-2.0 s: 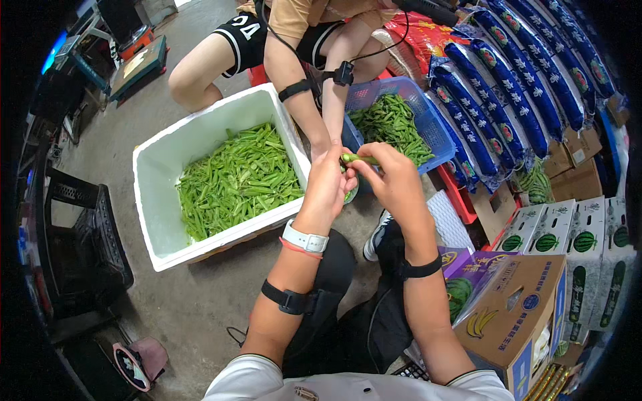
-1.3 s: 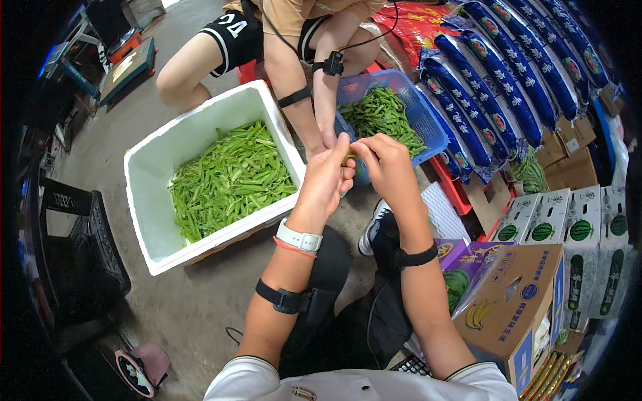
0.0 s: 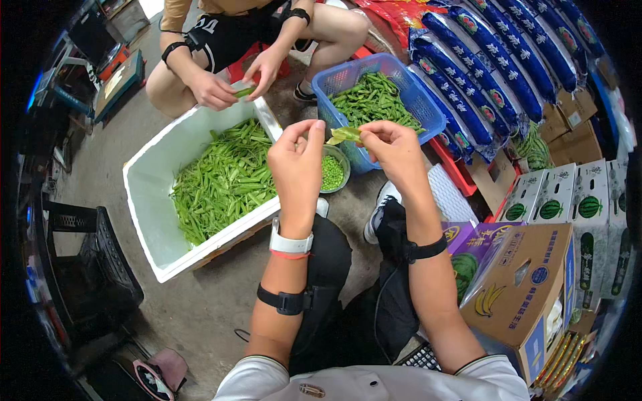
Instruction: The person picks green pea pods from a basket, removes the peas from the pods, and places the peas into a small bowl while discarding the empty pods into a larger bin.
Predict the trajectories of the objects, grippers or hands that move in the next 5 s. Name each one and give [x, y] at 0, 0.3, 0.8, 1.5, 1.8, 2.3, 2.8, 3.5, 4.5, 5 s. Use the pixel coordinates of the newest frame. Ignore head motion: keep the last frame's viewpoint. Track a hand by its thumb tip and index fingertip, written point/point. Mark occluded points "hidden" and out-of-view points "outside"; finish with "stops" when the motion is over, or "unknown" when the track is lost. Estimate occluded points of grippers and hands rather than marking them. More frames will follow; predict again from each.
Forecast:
green pea pod: [345, 134] [344, 135] [345, 132] [340, 136] [320, 141] [295, 147] [277, 153] [265, 148] [276, 153] [278, 151]
left hand: [320, 125]/[321, 129] [340, 142]/[333, 137] [342, 141]/[340, 140] [333, 139]/[339, 144] [288, 137]/[295, 144] [222, 158]/[232, 161] [224, 167]/[238, 170] [260, 154]/[274, 163] [278, 159]/[281, 164] [278, 155]/[283, 163]
right hand: [361, 135]/[357, 134] [354, 137]/[354, 130] [355, 138]/[349, 128] [347, 139]/[348, 132] [305, 138]/[303, 133] [254, 158]/[257, 156] [268, 159]/[269, 154] [271, 140]/[273, 142] [302, 164]/[291, 158] [291, 154]/[294, 149]

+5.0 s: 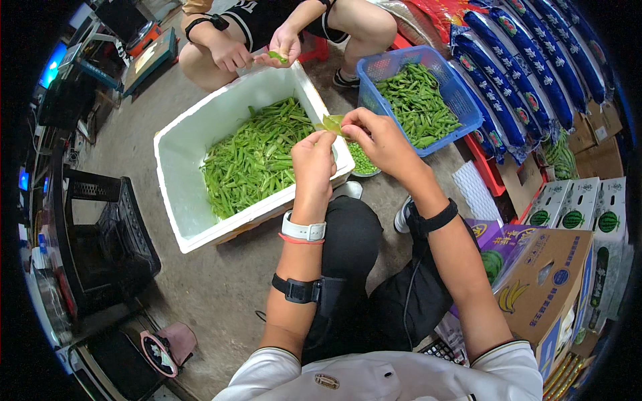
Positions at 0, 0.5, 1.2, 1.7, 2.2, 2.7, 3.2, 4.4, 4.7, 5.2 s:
green pea pod: [332, 124] [332, 124] [333, 122] [331, 118] [329, 120] [322, 122] [310, 126] hidden hidden hidden
left hand: [331, 129]/[336, 136] [330, 130]/[336, 136] [335, 127]/[337, 134] [343, 128]/[339, 120] [346, 129]/[342, 127] [338, 132]/[336, 128] [308, 130]/[305, 126] [325, 134]/[324, 127] [355, 141]/[351, 129] [371, 146]/[367, 140]
right hand: [345, 128]/[347, 124] [347, 127]/[346, 128] [352, 124]/[353, 121] [352, 122]/[350, 123] [351, 122]/[351, 121] [342, 122]/[343, 125] [313, 131]/[314, 129] [335, 121]/[327, 127] [367, 126]/[360, 135] [378, 131]/[373, 143]

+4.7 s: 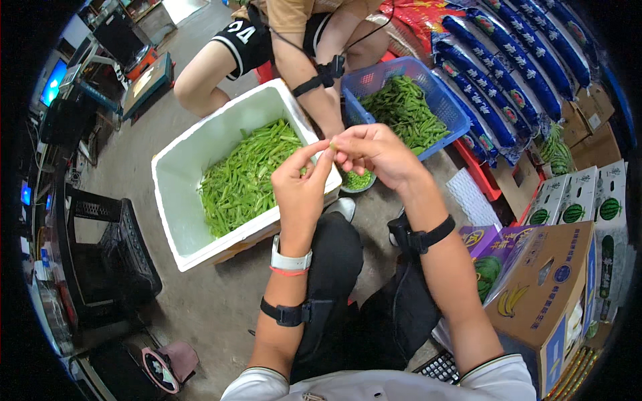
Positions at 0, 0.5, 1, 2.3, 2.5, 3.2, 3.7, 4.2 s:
left hand: [328, 155]/[325, 144] [345, 158]/[340, 153] [290, 151]/[285, 154] [353, 180]/[354, 183] [343, 178]/[350, 177] [376, 158]/[382, 157] [429, 201]/[433, 205] [433, 201]/[434, 196]
right hand: [339, 139]/[334, 149] [351, 143]/[348, 155] [386, 132]/[381, 137] [381, 179]/[377, 173] [408, 169]/[405, 168] [441, 147]/[439, 148] [420, 143]/[419, 145] [408, 132]/[409, 134]

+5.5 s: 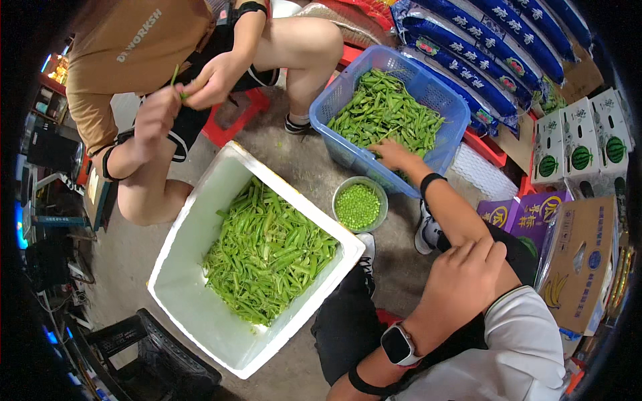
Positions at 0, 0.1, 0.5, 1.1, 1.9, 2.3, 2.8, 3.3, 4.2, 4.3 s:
green pea pod: hidden hidden [414, 113] [468, 144] [476, 175] [441, 164] [444, 175] [437, 174] [469, 195] [465, 200]
left hand: [488, 264]/[489, 261] [483, 256]/[487, 249] [461, 224]/[467, 223] [437, 179]/[430, 169] [459, 189]/[453, 176] [420, 181]/[416, 172] [429, 188]/[424, 182] [423, 190]/[416, 178] [452, 195]/[446, 177] [452, 199]/[447, 181]
right hand: [378, 162]/[370, 149] [375, 163]/[368, 148] [407, 114]/[410, 111] [460, 163]/[459, 148] [469, 188]/[465, 167] [603, 189]/[586, 153] unknown

